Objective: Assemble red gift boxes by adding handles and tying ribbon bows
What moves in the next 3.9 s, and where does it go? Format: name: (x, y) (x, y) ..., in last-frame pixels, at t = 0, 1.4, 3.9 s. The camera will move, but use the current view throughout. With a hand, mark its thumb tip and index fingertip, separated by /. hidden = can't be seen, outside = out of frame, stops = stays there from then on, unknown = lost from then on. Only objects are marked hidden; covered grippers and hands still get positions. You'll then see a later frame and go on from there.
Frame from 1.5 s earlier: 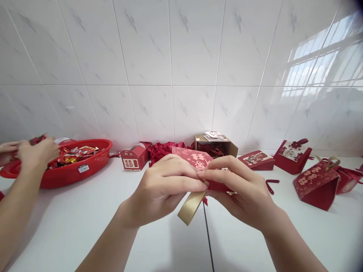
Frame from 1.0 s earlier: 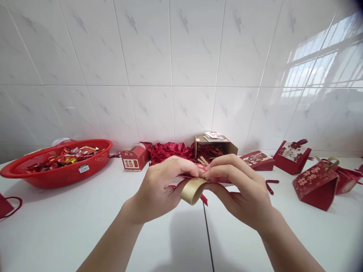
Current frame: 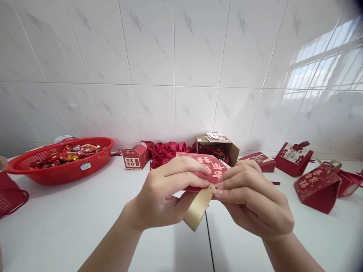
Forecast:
red patterned gift box with gold loop handle: (203, 169) (208, 197) (291, 166)
left hand: (205, 191)/(213, 192) (198, 161)/(197, 158) (134, 165)/(125, 156)
right hand: (220, 187)/(219, 202) (201, 176)/(198, 174) (201, 202)/(202, 197)

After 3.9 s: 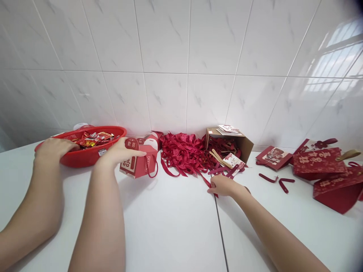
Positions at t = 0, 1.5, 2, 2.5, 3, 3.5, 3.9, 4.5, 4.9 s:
red gift box with rope handle and rounded flaps: (139, 159) (188, 193) (191, 192) (195, 191) (198, 191) (205, 191) stops
long red satin ribbon: (209, 184) hidden (258, 231) (249, 229) (249, 229) (250, 230) (251, 230) (251, 230) (246, 226)
left hand: (149, 152)/(140, 144) (187, 190)/(195, 191) (203, 198)/(191, 191) (200, 189)/(193, 191) (202, 190)/(197, 192) (211, 188)/(202, 191) (211, 190)/(201, 192) (217, 187)/(200, 190) (213, 174)/(208, 180)

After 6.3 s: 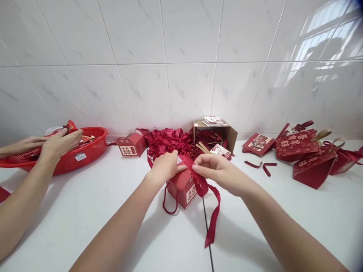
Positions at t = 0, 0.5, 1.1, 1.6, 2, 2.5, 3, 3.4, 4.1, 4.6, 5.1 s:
red gift box with rope handle and rounded flaps: (184, 187) (191, 187) (193, 189) (193, 190) (194, 188) (195, 190) (200, 213) stops
long red satin ribbon: (204, 184) (202, 180) (199, 178) (192, 174) (199, 169) (202, 177) (201, 190) (201, 196) (200, 201) (200, 199) (200, 192)
left hand: (187, 166)/(179, 163) (185, 170)/(180, 166) (186, 167)/(183, 168) (171, 144)/(169, 150) (159, 142)/(159, 135) (187, 175)/(185, 176) (171, 193)/(170, 191) (190, 192)/(173, 197) (178, 204)/(164, 212) (168, 207)/(158, 205) (161, 198)/(152, 201)
right hand: (192, 164)/(196, 172) (190, 165)/(196, 170) (191, 169)/(196, 175) (187, 166)/(196, 174) (197, 153)/(200, 159) (210, 182)/(213, 191) (220, 205)/(229, 203) (214, 198)/(231, 207) (228, 199)/(245, 207) (237, 198)/(252, 205) (240, 191)/(245, 193)

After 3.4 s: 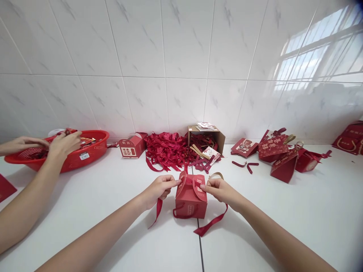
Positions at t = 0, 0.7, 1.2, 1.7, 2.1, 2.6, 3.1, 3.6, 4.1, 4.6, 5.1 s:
left hand: (182, 180)/(169, 186) (173, 190)/(162, 198) (165, 193)/(156, 194) (159, 188)/(151, 190) (174, 212)/(176, 202) (154, 178)/(154, 179) (152, 175)/(150, 173) (155, 185)/(154, 181) (135, 165)/(134, 160) (171, 125)/(168, 123) (186, 124)/(183, 126)
right hand: (201, 184)/(214, 192) (212, 187)/(226, 194) (220, 186)/(232, 193) (222, 182)/(227, 184) (206, 210)/(204, 211) (228, 177)/(224, 175) (233, 176)/(229, 173) (238, 171)/(233, 169) (243, 164)/(240, 166) (226, 130)/(222, 131) (214, 120)/(208, 127)

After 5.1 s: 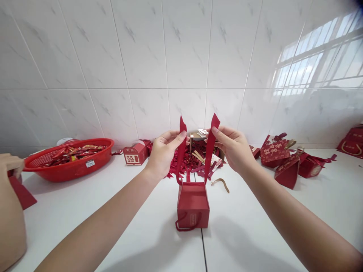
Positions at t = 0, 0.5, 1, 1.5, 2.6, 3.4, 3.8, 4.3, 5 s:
long red satin ribbon: (193, 183) (191, 153) (187, 161) (191, 166) (190, 187) (190, 190) (191, 189) (193, 190) (191, 187)
left hand: (188, 132)/(185, 134) (199, 151)/(186, 143) (185, 150)/(184, 145) (176, 160)/(177, 149) (184, 190)/(179, 188) (188, 197)/(180, 192) (191, 195)/(184, 188) (192, 196)/(188, 189) (192, 186)/(185, 189)
right hand: (213, 128)/(208, 134) (196, 148)/(191, 149) (201, 159)/(189, 163) (226, 157)/(224, 161) (196, 195)/(191, 179) (187, 201)/(184, 186) (195, 189)/(195, 180) (199, 189)/(198, 188) (198, 191)/(188, 188)

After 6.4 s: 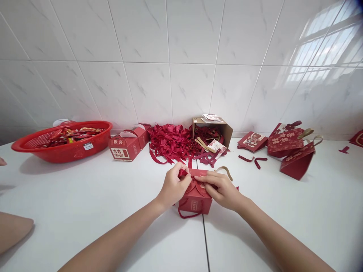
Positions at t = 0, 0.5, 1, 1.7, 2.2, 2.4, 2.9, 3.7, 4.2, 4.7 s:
long red satin ribbon: (192, 178) (192, 177) (193, 178) (198, 181) (199, 181) (201, 180) (203, 176) (196, 181) (194, 178) (198, 180)
left hand: (189, 174)/(187, 176) (188, 175)/(182, 176) (187, 176)/(183, 178) (184, 171)/(176, 178) (184, 193)/(184, 187) (174, 158)/(177, 163) (207, 131)/(210, 141) (193, 184)/(184, 186) (194, 176)/(188, 181) (206, 182)/(199, 188)
right hand: (208, 184)/(194, 181) (207, 185)/(191, 179) (208, 185)/(195, 181) (214, 172)/(223, 177) (221, 190)/(218, 191) (236, 159)/(226, 158) (226, 128)/(217, 125) (205, 197)/(196, 171) (192, 196)/(188, 178) (189, 194)/(190, 188)

